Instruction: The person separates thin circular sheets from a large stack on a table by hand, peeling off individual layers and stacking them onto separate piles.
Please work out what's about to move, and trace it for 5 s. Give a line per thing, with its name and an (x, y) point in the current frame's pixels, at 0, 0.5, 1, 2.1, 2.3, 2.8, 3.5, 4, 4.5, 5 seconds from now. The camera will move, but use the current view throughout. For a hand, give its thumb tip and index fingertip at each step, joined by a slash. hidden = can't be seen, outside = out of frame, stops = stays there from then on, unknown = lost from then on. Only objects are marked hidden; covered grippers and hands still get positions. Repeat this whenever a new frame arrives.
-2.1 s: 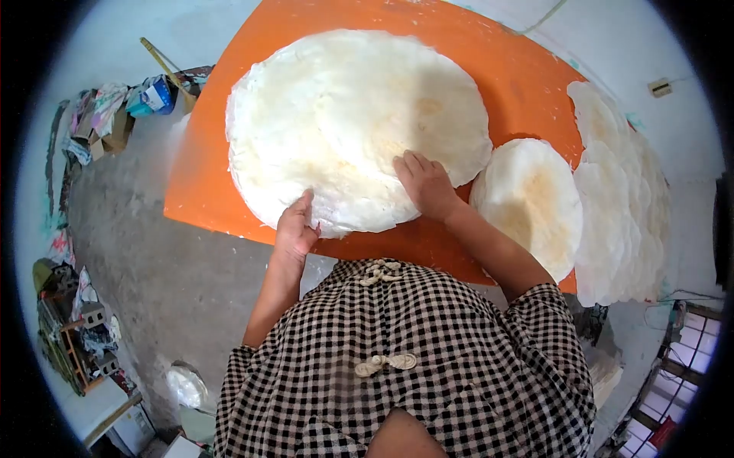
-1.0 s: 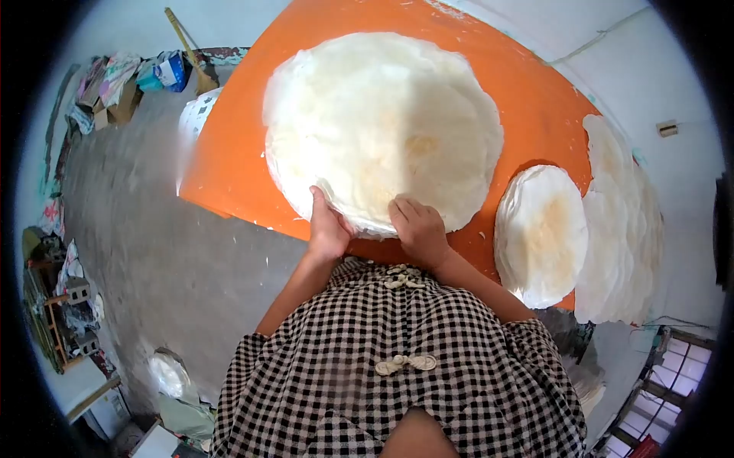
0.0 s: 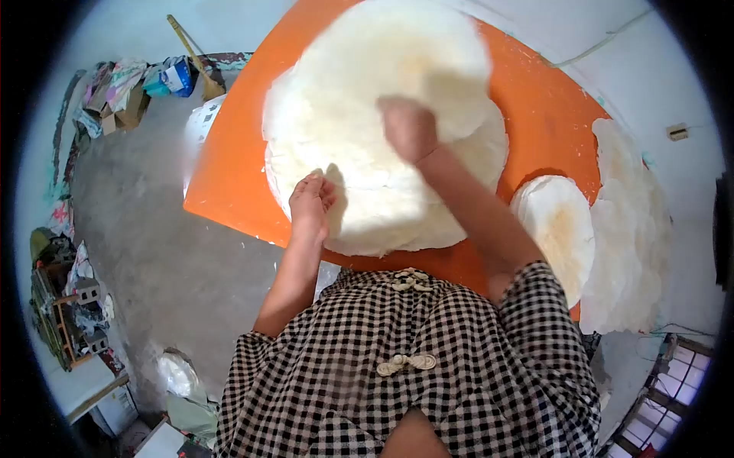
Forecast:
bundle of thin round white sheets: (396, 74) (376, 106) (393, 105) (427, 125) (410, 118) (368, 149) (375, 155) (423, 12) (379, 89) (378, 93)
left hand: (317, 177)/(320, 176) (323, 161)/(321, 166) (328, 155)/(342, 158) (375, 176)/(386, 180) (342, 197)/(350, 197) (307, 215)/(308, 222) (322, 196)/(325, 198) (328, 182)/(335, 184) (317, 145)/(320, 149) (317, 136)/(319, 140)
right hand: (390, 117)/(388, 117) (383, 159)/(380, 156) (391, 113)/(406, 107) (421, 183)/(426, 170) (452, 113)/(457, 110) (366, 209)/(363, 205) (367, 222)/(368, 202) (447, 41)/(435, 33) (374, 137)/(370, 137) (361, 151)/(360, 146)

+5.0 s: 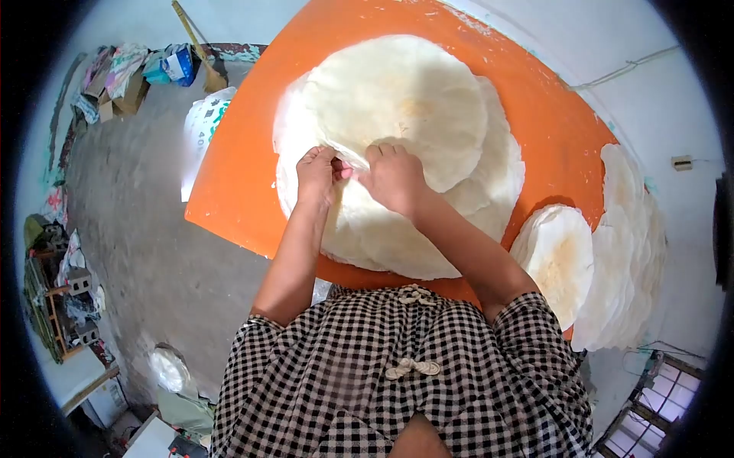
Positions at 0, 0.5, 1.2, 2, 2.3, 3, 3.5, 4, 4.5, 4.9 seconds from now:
bundle of thin round white sheets: (396, 109) (445, 50) (438, 136) (431, 125) (462, 122) (430, 188) (432, 191) (464, 113) (493, 133) (454, 185)
left hand: (331, 147)/(333, 151) (351, 216)/(350, 214) (379, 183)/(386, 182) (360, 180)/(364, 183) (337, 222)/(334, 218) (359, 205)/(358, 207) (356, 194)/(365, 204) (395, 207)/(404, 221) (346, 152)/(396, 153) (358, 179)/(384, 177)
right hand: (375, 166)/(375, 160) (497, 52)/(500, 54) (423, 177)/(423, 175) (408, 164)/(418, 153) (470, 127)/(467, 123) (411, 228)/(409, 224) (398, 233)/(403, 221) (480, 95)/(481, 86) (609, 163)/(591, 149) (503, 225)/(490, 220)

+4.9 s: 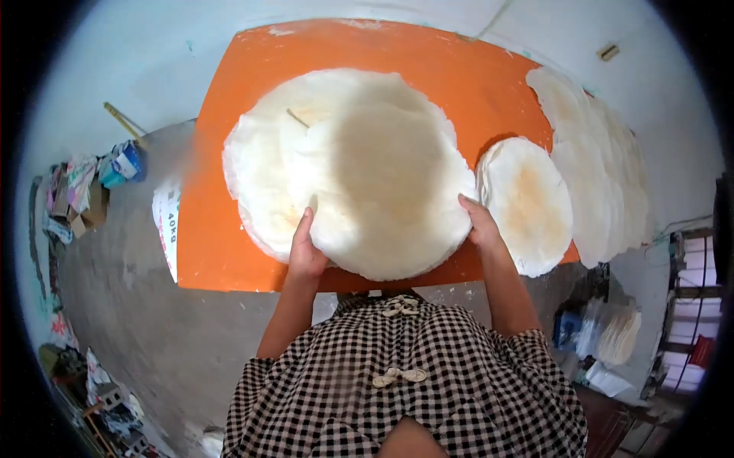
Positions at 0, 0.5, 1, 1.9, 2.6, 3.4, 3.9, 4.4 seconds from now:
bundle of thin round white sheets: (384, 177) (414, 186) (464, 199) (516, 202) (523, 211) (491, 194) (536, 219) (536, 219)
thin wooden stick: (298, 118) (298, 118) (298, 118) (298, 118) (298, 118) (298, 118) (298, 118) (340, 129)
left hand: (301, 208)/(326, 197) (359, 214)/(341, 208) (318, 185)/(333, 183) (445, 195)/(439, 195) (447, 209)/(442, 212) (444, 225)/(432, 184) (329, 256)/(328, 258) (301, 256)/(304, 257)
right hand: (461, 194)/(448, 196) (458, 195)/(459, 190) (461, 193)/(457, 173) (535, 211)/(536, 205) (534, 208)/(539, 201) (487, 224)/(506, 209) (347, 213)/(345, 192) (380, 179)/(381, 179)

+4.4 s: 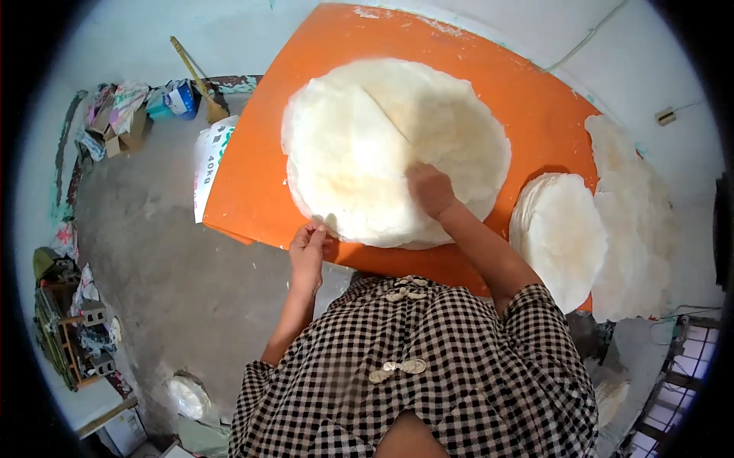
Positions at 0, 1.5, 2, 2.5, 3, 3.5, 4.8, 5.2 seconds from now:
bundle of thin round white sheets: (384, 151) (369, 165) (370, 164) (393, 130) (367, 130) (365, 135) (439, 158) (426, 143)
left hand: (323, 226)/(325, 228) (344, 207)/(338, 199) (331, 191)/(347, 197) (313, 225)/(304, 218) (328, 198)/(326, 196) (315, 180)/(326, 186) (390, 189)/(397, 193) (376, 195)/(381, 201)
right hand: (414, 177)/(415, 177) (348, 226)/(342, 192) (346, 211)/(347, 180) (441, 107)/(434, 106) (371, 178)/(366, 175) (374, 199)/(363, 188) (443, 208)/(440, 194) (438, 189)/(440, 184)

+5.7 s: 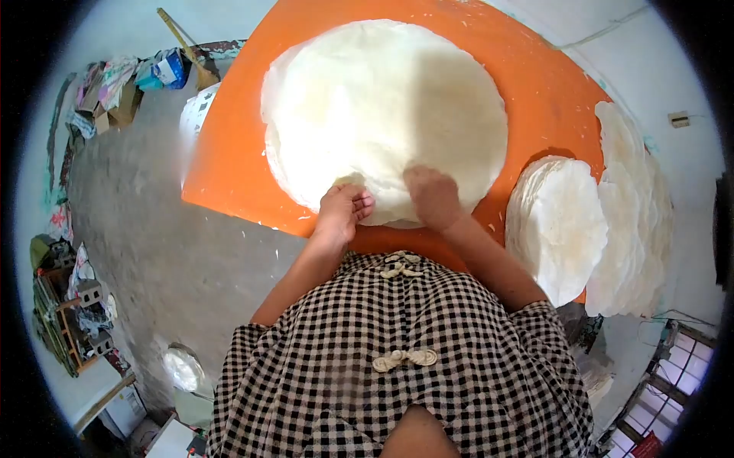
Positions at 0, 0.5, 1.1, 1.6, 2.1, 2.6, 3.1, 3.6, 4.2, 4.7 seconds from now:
bundle of thin round white sheets: (407, 124) (416, 122) (450, 29) (360, 113) (358, 119) (359, 116) (359, 120) (358, 120) (358, 115) (376, 73)
left hand: (357, 183)/(359, 183) (365, 175)/(369, 176) (309, 193)/(310, 195) (308, 185)/(305, 192) (305, 178)/(304, 178) (330, 175)/(324, 175) (335, 184)/(334, 170) (332, 185)/(330, 174) (328, 178)/(329, 175) (325, 176)/(325, 178)
right hand: (417, 187)/(414, 183) (408, 196)/(411, 180) (458, 55)/(460, 48) (362, 178)/(358, 176) (346, 199)/(346, 180) (353, 195)/(354, 173) (350, 182)/(353, 169) (344, 173)/(345, 167) (344, 184)/(344, 166) (406, 68)/(410, 65)

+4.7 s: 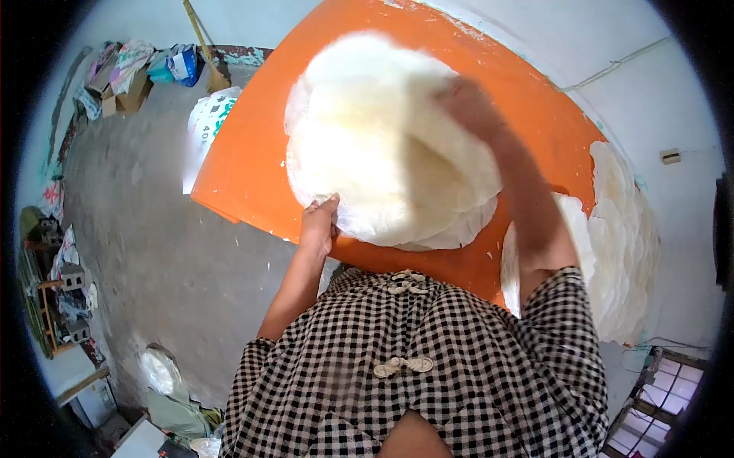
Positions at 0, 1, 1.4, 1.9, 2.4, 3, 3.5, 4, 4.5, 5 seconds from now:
bundle of thin round white sheets: (401, 103) (440, 138) (434, 122) (399, 91) (393, 113) (381, 53) (384, 158) (391, 149) (438, 50) (418, 126)
left hand: (335, 196)/(334, 197) (392, 186)/(393, 189) (384, 177)/(389, 180) (334, 178)/(332, 178) (336, 166)/(339, 167) (308, 204)/(312, 205) (330, 212)/(329, 215) (335, 200)/(335, 200) (330, 198)/(342, 200) (350, 204)/(351, 204)
right hand: (430, 102)/(433, 99) (450, 202)/(450, 184) (451, 174)/(451, 163) (387, 145)/(380, 143) (385, 172)/(382, 168) (433, 69)/(436, 70) (390, 216)/(388, 212) (372, 223)/(377, 205) (485, 48)/(488, 39) (435, 154)/(433, 155)

